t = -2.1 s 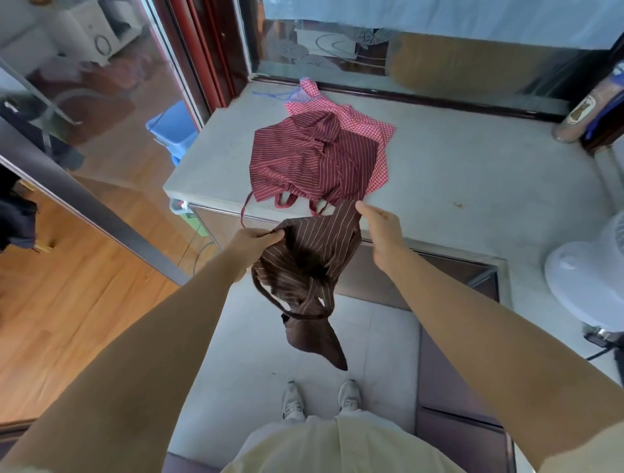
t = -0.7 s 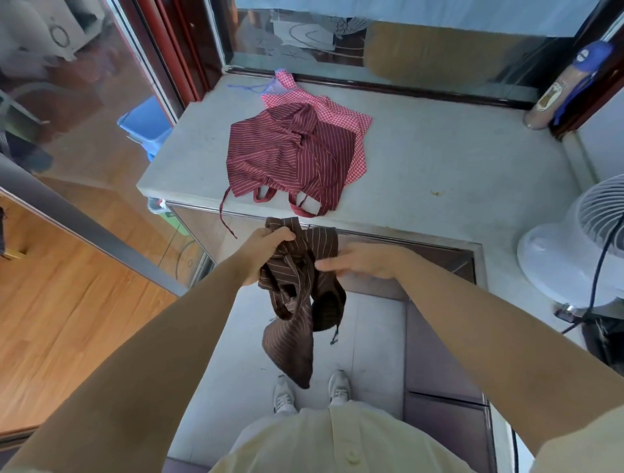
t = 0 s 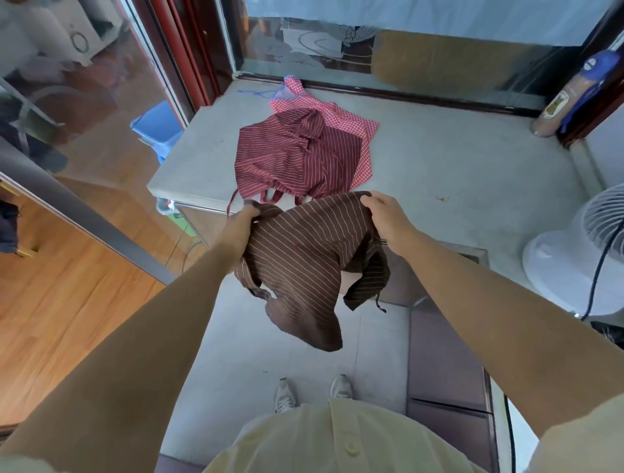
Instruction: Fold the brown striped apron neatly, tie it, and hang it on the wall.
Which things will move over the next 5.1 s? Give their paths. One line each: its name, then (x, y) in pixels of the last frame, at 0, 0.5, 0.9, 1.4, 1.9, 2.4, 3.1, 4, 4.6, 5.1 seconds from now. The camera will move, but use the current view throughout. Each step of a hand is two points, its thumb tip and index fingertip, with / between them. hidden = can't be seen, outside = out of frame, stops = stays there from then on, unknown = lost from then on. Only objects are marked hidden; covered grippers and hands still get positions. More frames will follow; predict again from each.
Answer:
brown striped apron: (307, 258) (295, 272) (286, 264) (336, 278) (328, 270) (317, 278) (359, 292) (321, 266) (327, 326) (316, 290)
left hand: (261, 214)/(269, 221) (256, 210)/(277, 197) (297, 201)/(303, 214) (316, 246)/(287, 234) (279, 233)/(290, 233) (263, 249)/(264, 259) (328, 277)/(321, 298) (298, 206)/(290, 208) (256, 265)/(260, 270) (266, 251)/(277, 250)
right hand: (363, 198)/(351, 208) (333, 250)/(315, 258) (315, 233)/(311, 239) (326, 217)/(323, 214) (363, 233)/(368, 227) (371, 243)/(366, 241) (351, 227)/(345, 237) (378, 191)/(374, 190) (366, 250)/(366, 254) (388, 238)/(375, 232)

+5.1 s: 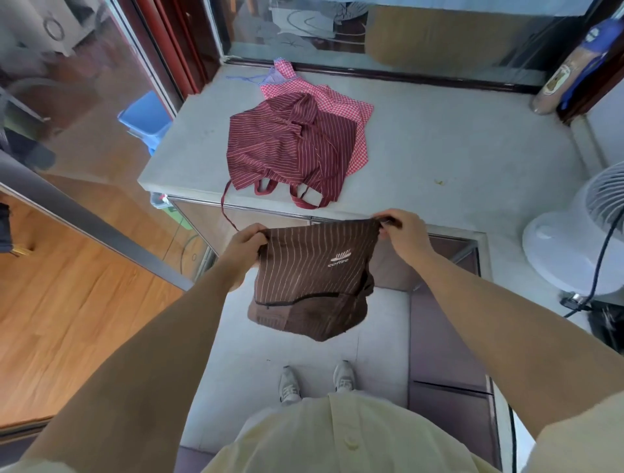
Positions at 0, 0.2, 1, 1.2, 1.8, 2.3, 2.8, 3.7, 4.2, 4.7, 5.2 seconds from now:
brown striped apron: (314, 281) (311, 272) (309, 269) (315, 292) (314, 311) (305, 278) (296, 304) (326, 275) (337, 247) (297, 228) (279, 191)
left hand: (261, 243)/(272, 242) (287, 244)/(292, 244) (234, 196)/(235, 192) (246, 249)/(245, 247) (248, 250)/(249, 244) (236, 258)/(243, 252) (246, 261)/(240, 258) (320, 227)/(318, 209) (304, 184)/(297, 181) (299, 170)/(293, 172) (269, 108)/(275, 113)
right hand: (385, 225)/(372, 219) (389, 209)/(379, 194) (369, 185)/(371, 177) (359, 228)/(362, 219) (367, 231)/(372, 226) (365, 226)/(362, 222) (339, 313)/(330, 314) (340, 226)/(335, 223) (347, 197)/(346, 196) (310, 166)/(309, 164) (305, 211)/(315, 211)

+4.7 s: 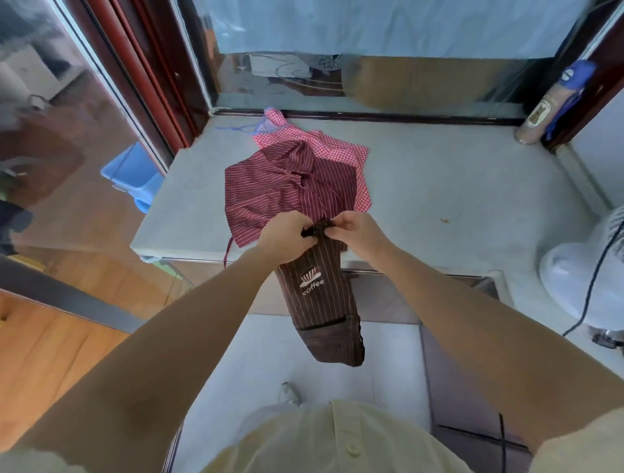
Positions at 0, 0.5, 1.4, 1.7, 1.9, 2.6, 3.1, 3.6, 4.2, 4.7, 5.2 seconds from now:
brown striped apron: (320, 297) (294, 255) (335, 208) (329, 208) (315, 211) (290, 184) (300, 185) (306, 174) (314, 184) (311, 196) (329, 191)
left hand: (316, 235)/(309, 236) (281, 175)/(287, 179) (309, 159)/(316, 148) (301, 151)/(302, 154) (290, 156)/(289, 158) (249, 158)/(245, 147) (338, 155)/(335, 147) (343, 199)/(337, 183) (320, 213)/(326, 206) (344, 193)/(343, 181) (352, 162)/(350, 159)
right hand: (327, 230)/(326, 227) (321, 270)/(330, 269) (307, 156)/(305, 157) (325, 191)/(331, 195) (356, 230)/(365, 234) (338, 160)/(344, 141) (394, 203)/(408, 211) (407, 200)/(413, 204) (432, 208)/(437, 199) (428, 213)/(427, 217) (411, 167)/(413, 164)

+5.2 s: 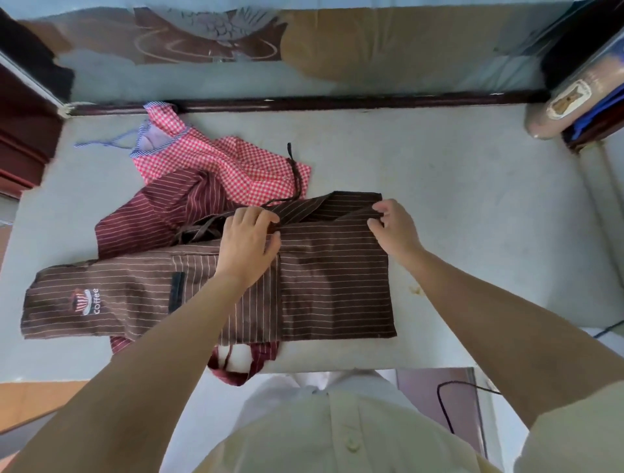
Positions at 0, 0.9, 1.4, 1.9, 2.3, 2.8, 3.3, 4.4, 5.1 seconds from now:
brown striped apron: (244, 281) (230, 283) (211, 276) (208, 267) (216, 267) (212, 267) (215, 267) (213, 257) (199, 249)
left hand: (274, 232)/(272, 223) (213, 239)/(205, 203) (188, 234)/(188, 227) (171, 213)/(184, 208) (172, 231)/(183, 228) (169, 223)/(176, 230) (175, 221)/(175, 217) (152, 218)/(155, 215) (112, 216)/(111, 216)
right hand: (369, 218)/(373, 207) (273, 218)/(281, 222) (221, 214)/(228, 223) (193, 199)/(209, 214) (224, 225)/(231, 231) (207, 179)/(205, 188) (209, 211)/(232, 207) (202, 169)/(204, 167) (197, 159)/(204, 167)

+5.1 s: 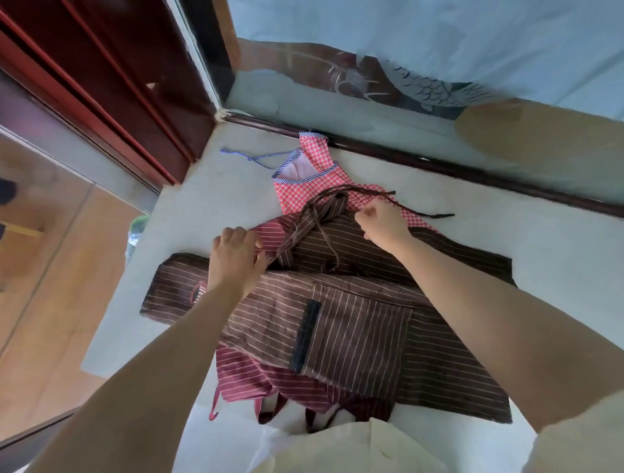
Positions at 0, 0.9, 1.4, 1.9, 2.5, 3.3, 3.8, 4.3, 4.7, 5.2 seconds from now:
left hand: (260, 248)/(256, 245) (304, 240)/(310, 242) (310, 222)/(306, 216) (303, 228)/(310, 222) (320, 231)/(323, 230) (317, 243)/(315, 249) (313, 237)/(319, 237) (320, 221)/(314, 220) (312, 210)/(315, 212) (316, 208)/(315, 215)
right hand: (358, 214)/(360, 221) (370, 280)/(364, 281) (388, 231)/(394, 235) (345, 215)/(348, 194) (339, 216)/(330, 208) (347, 220)/(333, 190) (332, 209)/(335, 209) (348, 205)/(349, 195) (351, 222)/(349, 221) (350, 220)/(362, 231)

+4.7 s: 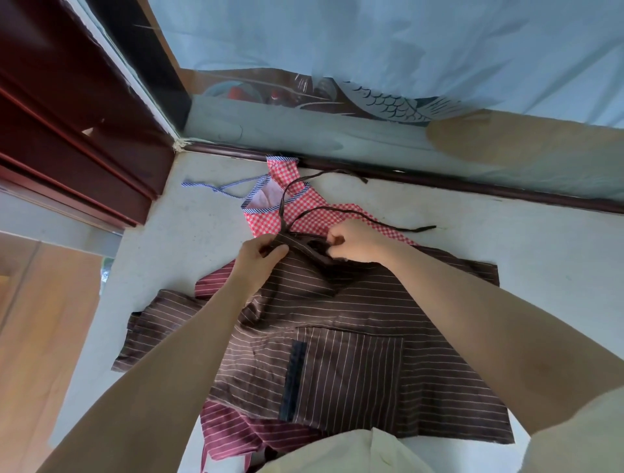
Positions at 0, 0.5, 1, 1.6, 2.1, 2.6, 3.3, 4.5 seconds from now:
left hand: (285, 243)/(289, 244) (290, 240)/(290, 246) (278, 252)/(284, 240) (285, 264)/(281, 239) (298, 272)/(286, 253) (262, 242)/(266, 249) (267, 251)/(267, 250) (109, 379)/(107, 369)
right hand: (329, 250)/(326, 249) (326, 252)/(341, 256) (316, 239)/(313, 235) (289, 249)/(290, 251) (326, 265)/(329, 263) (300, 253)/(304, 255) (283, 246)/(292, 220) (245, 312)/(241, 295)

